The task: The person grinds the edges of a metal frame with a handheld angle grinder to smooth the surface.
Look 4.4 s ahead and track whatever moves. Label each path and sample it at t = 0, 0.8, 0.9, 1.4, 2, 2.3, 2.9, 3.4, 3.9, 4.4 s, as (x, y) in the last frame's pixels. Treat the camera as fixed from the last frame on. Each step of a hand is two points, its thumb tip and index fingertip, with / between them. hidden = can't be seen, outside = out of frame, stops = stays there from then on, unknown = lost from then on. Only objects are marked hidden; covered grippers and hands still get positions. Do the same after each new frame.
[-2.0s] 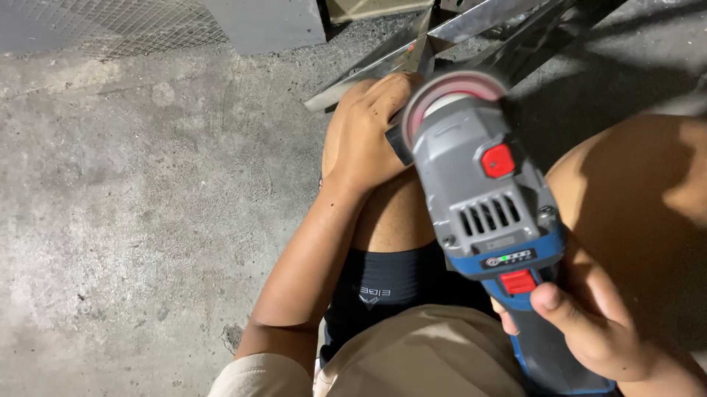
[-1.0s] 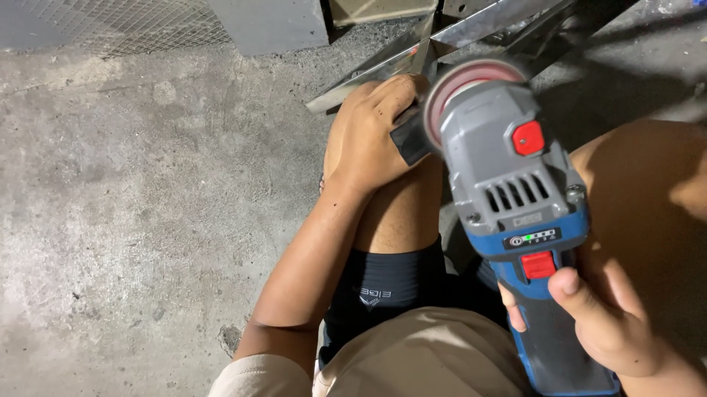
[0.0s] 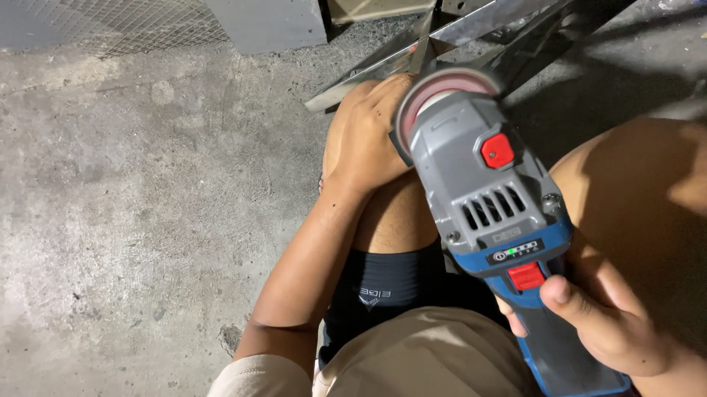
blue and gray angle grinder: (504, 227) (510, 213) (523, 205) (504, 218) (500, 208) (495, 215) (572, 183) (619, 219) (601, 215) (545, 227)
welded metal frame: (470, 39) (467, 34) (465, 31) (469, 36) (466, 31) (465, 33) (438, 57) (460, 65) (458, 63) (452, 58)
left hand: (438, 125)/(426, 98) (438, 118)/(425, 100) (432, 116)/(418, 112) (436, 126)/(426, 90) (436, 126)/(422, 79) (434, 127)/(421, 99) (426, 119)/(417, 110) (426, 129)/(405, 132) (412, 133)/(402, 125) (417, 133)/(404, 127)
right hand: (549, 286)/(501, 252) (555, 268)/(498, 235) (561, 261)/(508, 222) (548, 277)/(504, 249) (545, 266)/(492, 236) (541, 277)/(506, 237) (657, 237)/(544, 145) (672, 303)/(560, 235) (649, 331)/(614, 274) (516, 303)/(535, 226)

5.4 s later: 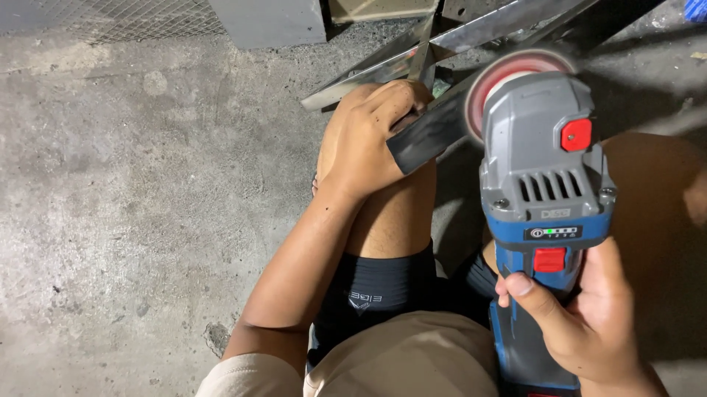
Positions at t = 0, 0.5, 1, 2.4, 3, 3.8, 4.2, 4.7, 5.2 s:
blue and gray angle grinder: (541, 215) (525, 212) (509, 215) (544, 184) (540, 186) (539, 188) (506, 209) (506, 212) (499, 213)
welded metal frame: (466, 52) (461, 35) (465, 30) (441, 45) (435, 46) (446, 38) (473, 26) stops
left hand: (439, 128)/(422, 117) (434, 128)/(420, 112) (432, 130)/(425, 98) (433, 124)/(419, 114) (433, 126)/(418, 116) (433, 125)/(426, 117) (435, 132)/(432, 97) (442, 129)/(431, 84) (443, 130)/(435, 85)
right hand: (515, 282)/(537, 224) (507, 286)/(522, 235) (503, 299)/(510, 239) (518, 263)/(532, 205) (512, 266)/(525, 185) (516, 263)/(536, 213) (503, 293)/(512, 237) stops

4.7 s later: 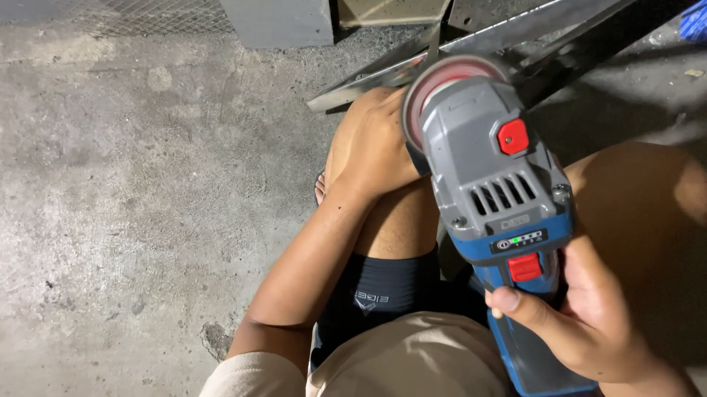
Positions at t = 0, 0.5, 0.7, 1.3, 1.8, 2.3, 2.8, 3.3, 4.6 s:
blue and gray angle grinder: (508, 221) (502, 222) (504, 220) (513, 214) (506, 219) (537, 198) (546, 186) (493, 208) (624, 216)
welded metal frame: (475, 42) (477, 41) (480, 43) (477, 43) (475, 44) (452, 53) (447, 50) (498, 37) (478, 55)
left hand: (447, 139)/(438, 95) (448, 140)/(442, 96) (449, 145)/(434, 97) (449, 136)/(437, 110) (441, 134)/(436, 103) (438, 127)/(429, 121) (436, 123)/(430, 121) (424, 140)/(425, 106) (416, 145)/(395, 136)
right hand: (504, 303)/(507, 243) (502, 303)/(510, 243) (505, 302)/(507, 232) (509, 296)/(515, 235) (504, 301)/(512, 206) (521, 275)/(537, 220) (531, 262)/(546, 209) (493, 277)/(521, 162) (682, 291)/(566, 206)

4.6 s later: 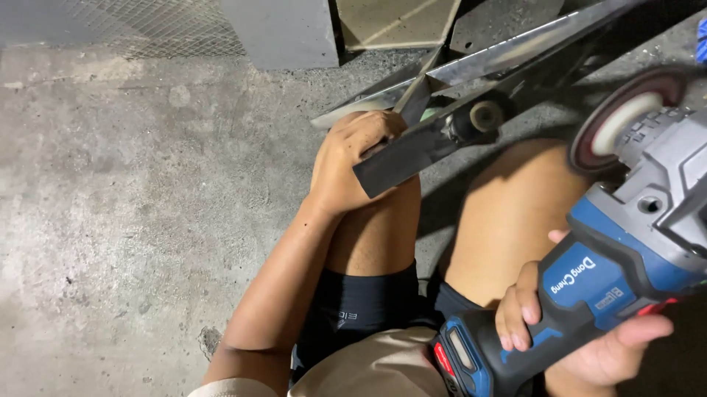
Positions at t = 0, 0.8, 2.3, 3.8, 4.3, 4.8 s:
blue and gray angle grinder: (608, 243) (521, 249) (493, 245) (531, 229) (515, 230) (494, 238)
welded metal frame: (470, 77) (455, 81) (451, 78) (454, 80) (450, 75) (458, 72)
left hand: (409, 162)/(388, 153) (403, 162)/(390, 148) (419, 158)/(401, 142) (421, 152)/(403, 140) (424, 153)/(402, 141) (417, 157)/(398, 143)
right hand: (660, 323)/(553, 229) (534, 318)/(506, 273) (514, 306)/(476, 260) (546, 283)/(510, 242) (534, 284)/(500, 245) (520, 294)/(484, 256)

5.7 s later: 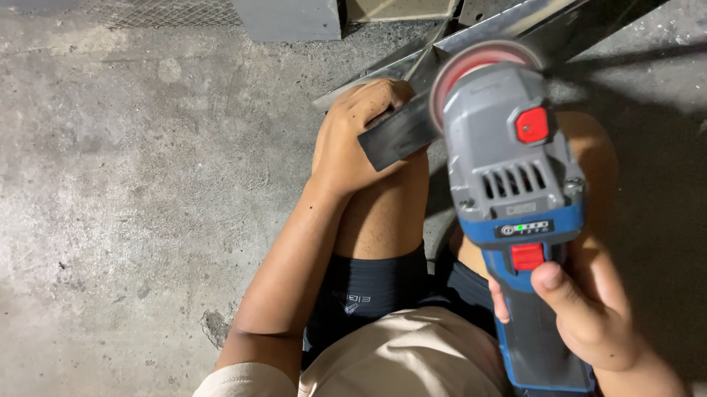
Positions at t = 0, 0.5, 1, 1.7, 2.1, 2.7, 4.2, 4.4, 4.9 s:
blue and gray angle grinder: (517, 210) (492, 225) (603, 196) (522, 210) (527, 209) (519, 202) (537, 189) (544, 183) (550, 179)
welded metal frame: (455, 42) (471, 44) (469, 56) (455, 42) (449, 42) (440, 42) (443, 41) (446, 40) (449, 43)
right hand: (539, 270)/(511, 237) (523, 279)/(480, 255) (659, 251)/(631, 213) (568, 253)/(506, 227) (567, 251)/(508, 216) (559, 250)/(508, 218) (578, 228)/(520, 190) (582, 224)/(514, 191) (582, 220)/(527, 173)

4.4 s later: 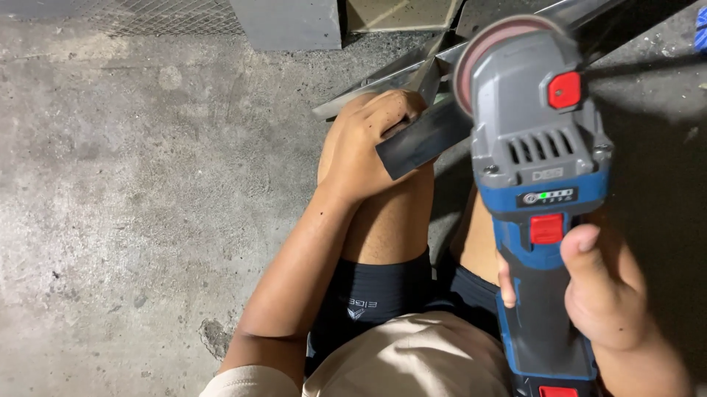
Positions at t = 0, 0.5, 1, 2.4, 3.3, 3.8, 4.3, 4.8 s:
blue and gray angle grinder: (541, 192) (546, 187) (521, 195) (545, 184) (520, 199) (535, 191) (543, 185) (534, 189)
welded metal frame: (446, 55) (449, 58) (414, 73) (446, 61) (414, 72) (441, 60) (448, 61) (431, 62)
right hand: (578, 230)/(512, 199) (578, 227)/(525, 182) (566, 231)/(495, 199) (581, 216)/(518, 173) (565, 235)/(492, 217) (566, 228)/(520, 183) (573, 224)/(532, 177) (574, 227)/(529, 158)

